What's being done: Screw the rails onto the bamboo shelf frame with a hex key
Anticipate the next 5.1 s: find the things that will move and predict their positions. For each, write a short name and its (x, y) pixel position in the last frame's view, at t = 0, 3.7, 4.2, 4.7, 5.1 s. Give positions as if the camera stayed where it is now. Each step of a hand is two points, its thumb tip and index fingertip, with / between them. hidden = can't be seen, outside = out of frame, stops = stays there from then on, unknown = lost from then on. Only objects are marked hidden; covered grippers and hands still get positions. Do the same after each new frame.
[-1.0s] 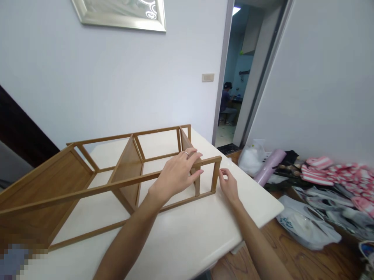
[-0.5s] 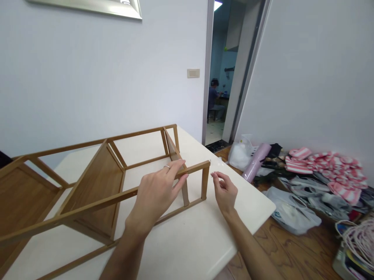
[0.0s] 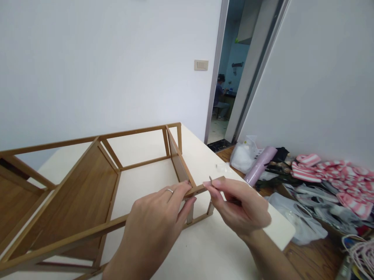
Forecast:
small metal screw: (210, 180) (201, 202) stops
right hand: (209, 186)/(212, 183) (207, 204)/(202, 204) (203, 203)/(201, 201) stops

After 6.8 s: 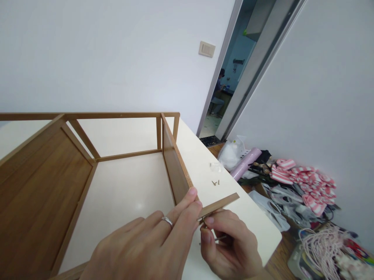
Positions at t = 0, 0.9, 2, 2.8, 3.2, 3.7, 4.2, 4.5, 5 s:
silver L-shaped hex key: (217, 240) (220, 239) outside outside outside (241, 237) (206, 226) (207, 223) (209, 226)
left hand: (183, 215)/(196, 200) (189, 220)/(198, 201) (189, 222)/(195, 196) (191, 221)/(190, 198) (194, 223)/(191, 208) (193, 220)/(191, 199) stops
right hand: (206, 224)/(207, 223) (208, 223)/(208, 224) outside outside unknown

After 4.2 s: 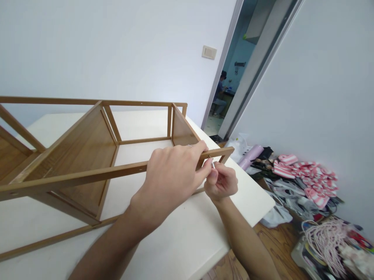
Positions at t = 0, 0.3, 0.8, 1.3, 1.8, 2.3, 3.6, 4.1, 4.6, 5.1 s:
silver L-shaped hex key: (213, 166) (214, 164) (215, 163) (216, 164) (216, 163) (215, 162) (214, 163) (213, 163) (210, 162) (203, 174)
left hand: (205, 158)/(202, 150) (204, 157)/(202, 150) (205, 157)/(202, 151) (204, 158)/(201, 153) (204, 157)/(201, 150) (202, 160)/(206, 154) (205, 157)/(207, 158) stops
right hand: (208, 168)/(211, 168) (210, 168)/(209, 166) (216, 166)/(210, 165) (217, 168)/(211, 168) (216, 166)/(211, 168) (214, 167)/(210, 167) (212, 167)/(210, 167) (213, 168)/(216, 165) (208, 170)/(211, 163) (192, 175)/(209, 162)

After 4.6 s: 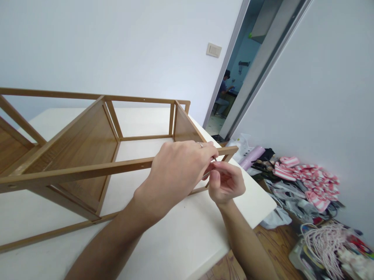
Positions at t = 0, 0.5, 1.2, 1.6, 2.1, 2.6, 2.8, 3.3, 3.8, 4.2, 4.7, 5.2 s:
silver L-shaped hex key: (214, 161) (206, 173) (210, 170) (221, 160) (222, 161) (217, 165) (214, 169) (211, 166) (217, 163) (223, 161) (216, 165) (210, 166)
left hand: (207, 155)/(209, 157) (205, 155)/(210, 158) (206, 158)/(213, 156) (205, 154)/(206, 148) (205, 154)/(206, 153) (202, 154)/(202, 155) (203, 157)/(201, 154) (200, 153)/(204, 146) (200, 152)/(206, 146) (195, 160)/(208, 141) (198, 157)/(208, 141) (189, 156)/(206, 140)
right hand: (211, 170)/(215, 162) (195, 174)/(214, 161) (202, 169)/(216, 161) (225, 151)/(222, 155) (229, 154)/(232, 158) (210, 174)/(208, 173) (208, 176)/(220, 165) (199, 176)/(196, 173) (206, 164)/(207, 163) (228, 147)/(236, 142) (222, 169)/(220, 173) (199, 176)/(202, 181)

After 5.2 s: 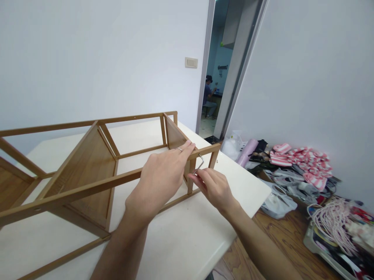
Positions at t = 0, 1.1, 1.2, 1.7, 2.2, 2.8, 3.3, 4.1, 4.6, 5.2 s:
silver L-shaped hex key: (200, 165) (202, 158) (205, 158) (207, 161) (202, 163) (200, 165) (198, 162) (201, 158) (210, 158) (204, 162)
right hand: (192, 175)/(195, 179) (205, 143)/(205, 142) (210, 142)/(211, 143) (210, 163)/(210, 167) (197, 168)/(192, 178) (197, 171)/(200, 171) (190, 169)/(191, 173) (206, 142)/(205, 141) (216, 155)/(215, 163) (198, 165)/(193, 181)

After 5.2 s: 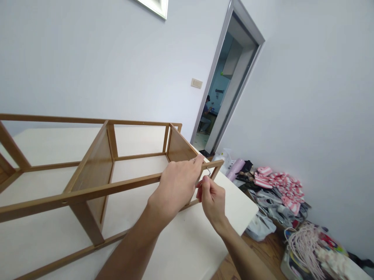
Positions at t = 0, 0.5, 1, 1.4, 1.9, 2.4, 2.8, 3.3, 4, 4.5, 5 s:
left hand: (192, 171)/(200, 161) (197, 171)/(202, 164) (204, 176)/(200, 165) (204, 179)/(199, 166) (200, 175)/(203, 166) (203, 176)/(204, 165) (202, 177)/(204, 162) (197, 176)/(202, 161) stops
right hand: (205, 177)/(197, 192) (204, 178)/(200, 193) (196, 186)/(192, 183) (197, 185)/(192, 184) (196, 187)/(194, 186) (212, 185)/(211, 180) (208, 183)/(207, 179) (208, 184)/(208, 178) (204, 179)/(204, 182) (202, 177)/(206, 180) (200, 178)/(208, 174)

